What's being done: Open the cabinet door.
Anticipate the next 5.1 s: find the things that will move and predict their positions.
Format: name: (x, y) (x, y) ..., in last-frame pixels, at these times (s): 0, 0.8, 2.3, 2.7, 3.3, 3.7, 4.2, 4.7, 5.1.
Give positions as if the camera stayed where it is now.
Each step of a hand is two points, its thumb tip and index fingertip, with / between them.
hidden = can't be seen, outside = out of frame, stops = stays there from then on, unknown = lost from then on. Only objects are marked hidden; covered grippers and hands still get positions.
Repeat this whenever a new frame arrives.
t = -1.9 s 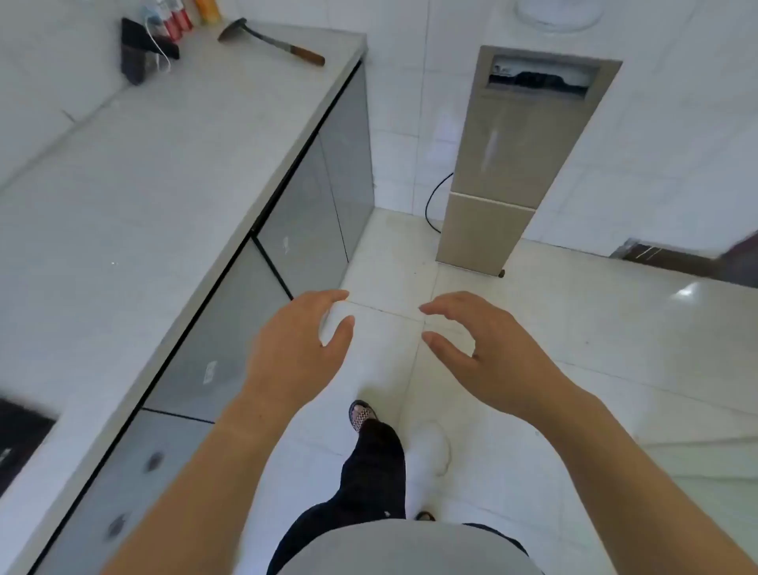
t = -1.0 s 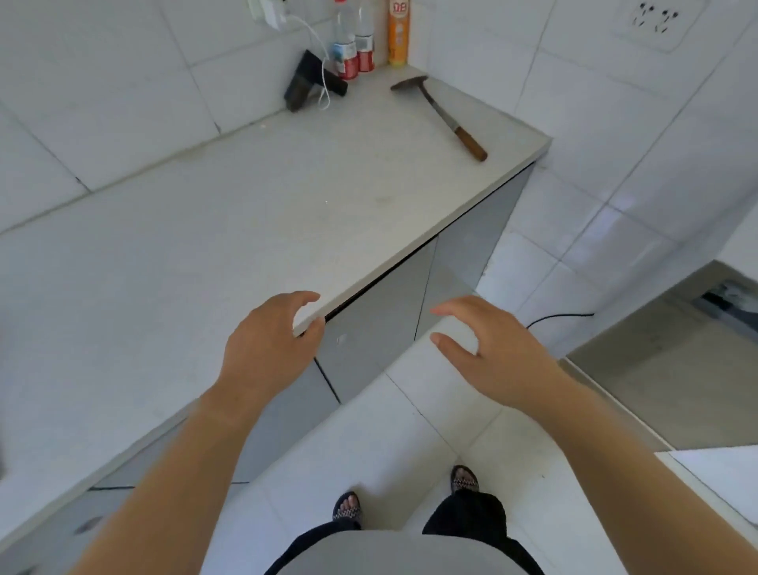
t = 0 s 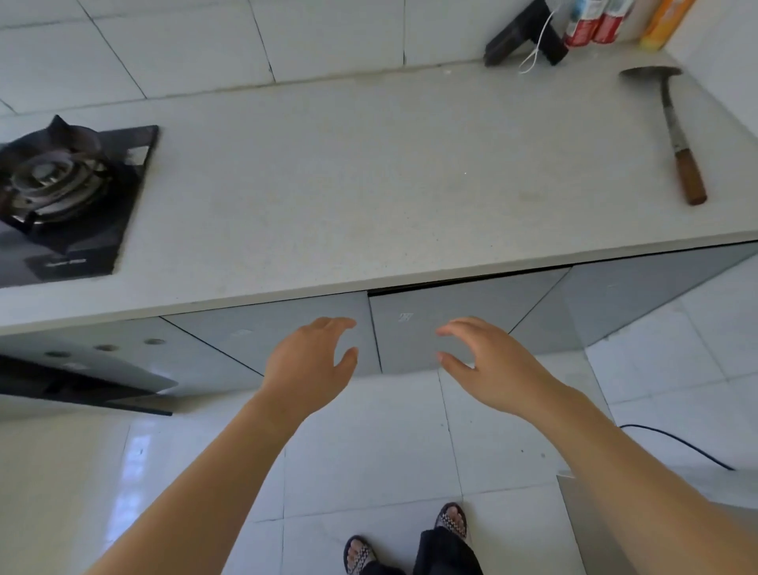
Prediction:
grey cabinet door with torn sticker: (444, 320) (444, 320) (448, 346) (447, 356) (444, 380) (451, 398) (480, 420) (516, 434) (535, 447)
left hand: (354, 341)/(354, 313) (356, 329)/(352, 298) (372, 337)/(377, 329) (381, 343)/(392, 338) (395, 369)/(401, 357) (417, 406)/(427, 402) (467, 449)/(475, 446) (510, 493)/(537, 486) (550, 469)/(574, 452)
right hand: (436, 350)/(432, 326) (403, 330)/(405, 304) (412, 322)/(423, 305) (417, 334)/(426, 315) (408, 362)/(417, 340) (439, 398)/(442, 377) (499, 448)/(497, 424) (562, 506)/(566, 470) (607, 510)/(617, 499)

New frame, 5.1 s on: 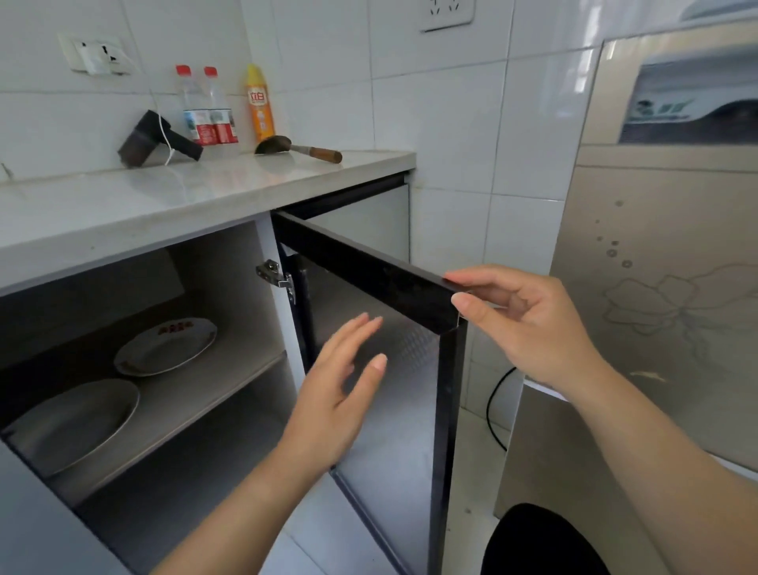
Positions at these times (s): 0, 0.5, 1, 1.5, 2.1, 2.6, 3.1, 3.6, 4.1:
grey cabinet door with torn sticker: (381, 403) (404, 383) (412, 369) (406, 373) (391, 379) (391, 379) (391, 379) (391, 379) hidden
grey cabinet door with square sticker: (41, 528) (41, 528) (41, 528) (41, 528) (41, 528) (41, 528) (41, 528) (41, 528) outside
left hand: (384, 359)/(387, 314) (418, 266)/(415, 237) (437, 255)/(430, 228) (429, 259)/(427, 222) (304, 329)/(303, 290) (103, 464)/(112, 429) (152, 424)/(154, 402) (57, 463)/(52, 440) outside
right hand: (450, 298)/(444, 279) (500, 269)/(487, 253) (508, 266)/(510, 237) (502, 252)/(501, 237) (379, 282)/(376, 257) (179, 431)/(176, 405) (198, 400)/(192, 385) (73, 432)/(61, 417) outside

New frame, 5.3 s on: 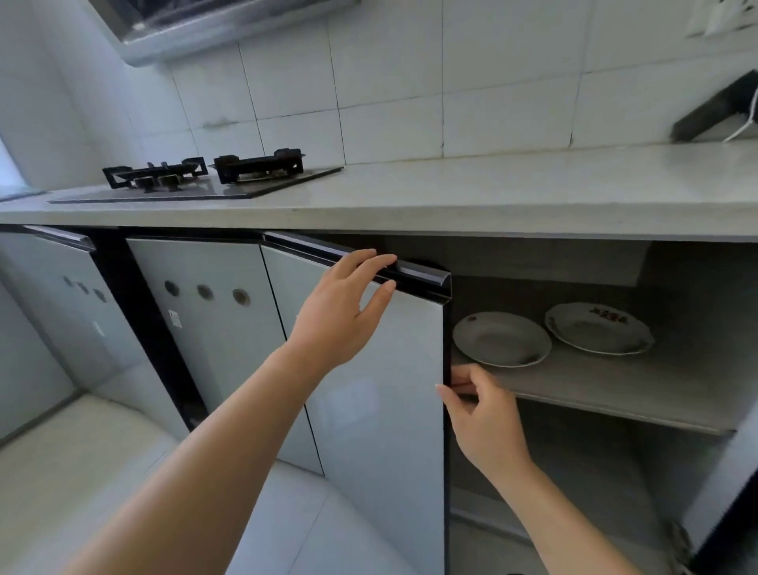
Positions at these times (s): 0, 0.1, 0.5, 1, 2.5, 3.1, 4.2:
grey cabinet door with square sticker: (370, 397) (367, 399) (366, 405) (331, 420) (216, 439) (200, 433) (270, 394)
left hand: (391, 280)/(393, 250) (385, 283)/(387, 255) (380, 291)/(379, 258) (297, 320)/(311, 284) (5, 373)/(19, 337) outside (332, 355)/(320, 332)
right hand: (436, 385)/(438, 375) (429, 394)/(431, 383) (431, 374)/(424, 349) (349, 428)/(340, 407) (103, 336)/(104, 301) (80, 331)/(83, 294) (393, 355)/(388, 328)

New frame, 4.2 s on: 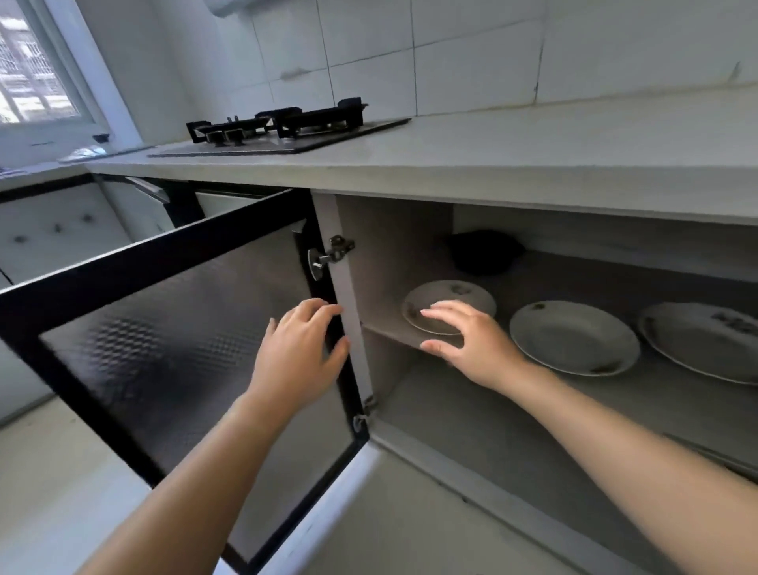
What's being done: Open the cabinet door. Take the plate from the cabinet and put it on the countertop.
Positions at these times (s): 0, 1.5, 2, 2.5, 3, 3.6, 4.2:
white plate with pink and blue flowers: (449, 306) (449, 306) (449, 306) (445, 308) (452, 325) (457, 337) (456, 339)
left hand: (347, 336)/(341, 307) (457, 358)/(453, 349) (453, 366)/(452, 347) (434, 358)/(432, 341) (415, 333)/(405, 317) (422, 342)/(417, 316) (421, 342)/(415, 319)
right hand: (421, 344)/(422, 311) (501, 378)/(498, 365) (468, 337)/(469, 319) (453, 338)/(454, 333) (465, 356)/(463, 352) (468, 369)/(468, 367) (477, 331)/(484, 312)

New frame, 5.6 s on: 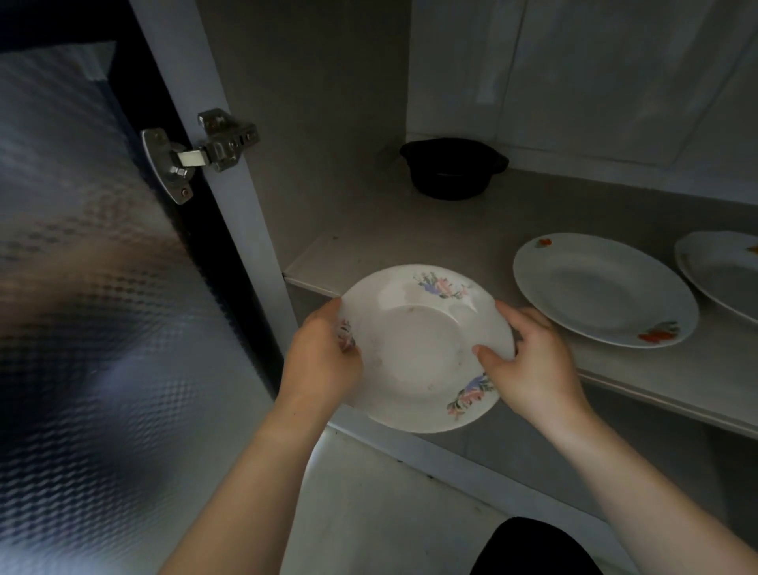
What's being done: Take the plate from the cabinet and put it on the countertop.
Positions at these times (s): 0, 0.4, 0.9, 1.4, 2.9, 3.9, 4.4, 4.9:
white plate with pink and blue flowers: (423, 347) (411, 380) hidden hidden hidden hidden outside outside
left hand: (353, 339)/(358, 298) (329, 375)/(335, 331) unknown
right hand: (480, 347)/(484, 296) (475, 376)/(476, 320) unknown

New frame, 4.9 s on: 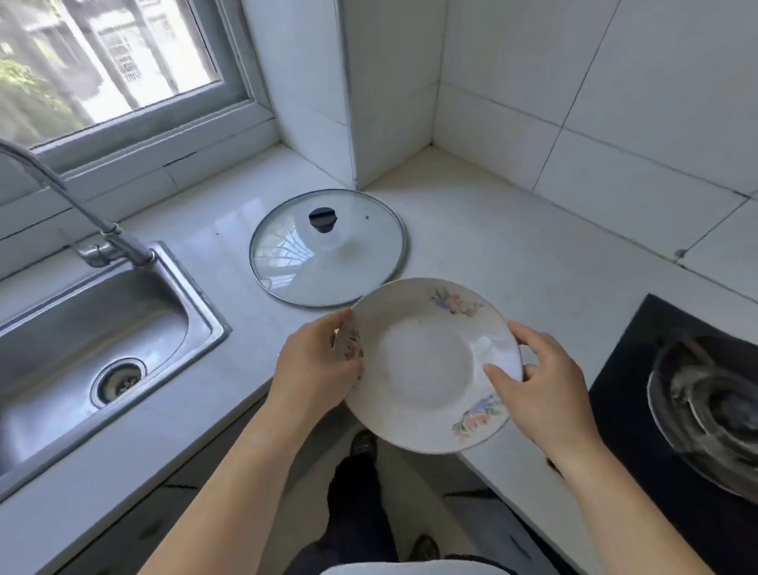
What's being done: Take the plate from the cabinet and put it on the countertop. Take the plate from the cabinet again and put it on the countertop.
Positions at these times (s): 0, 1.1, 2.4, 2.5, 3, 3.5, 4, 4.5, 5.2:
white plate with pink and blue flowers: (428, 364) (456, 230) (446, 184) (445, 185) (445, 176) (444, 173) (444, 171) (444, 171) hidden
left hand: (353, 360)/(376, 311) (417, 204)/(432, 196) (417, 166)/(419, 159) (418, 167)/(420, 162) (429, 204)/(437, 193) (427, 188)/(427, 199) (430, 189)/(440, 182) (481, 189)/(499, 180) (676, 560)/(721, 569)
right hand: (487, 364)/(496, 324) (487, 241)/(506, 225) (473, 185)/(488, 172) (474, 186)/(489, 173) (451, 184)/(465, 182) (446, 198)/(451, 198) (458, 183)/(470, 177) (497, 207)/(518, 202) outside

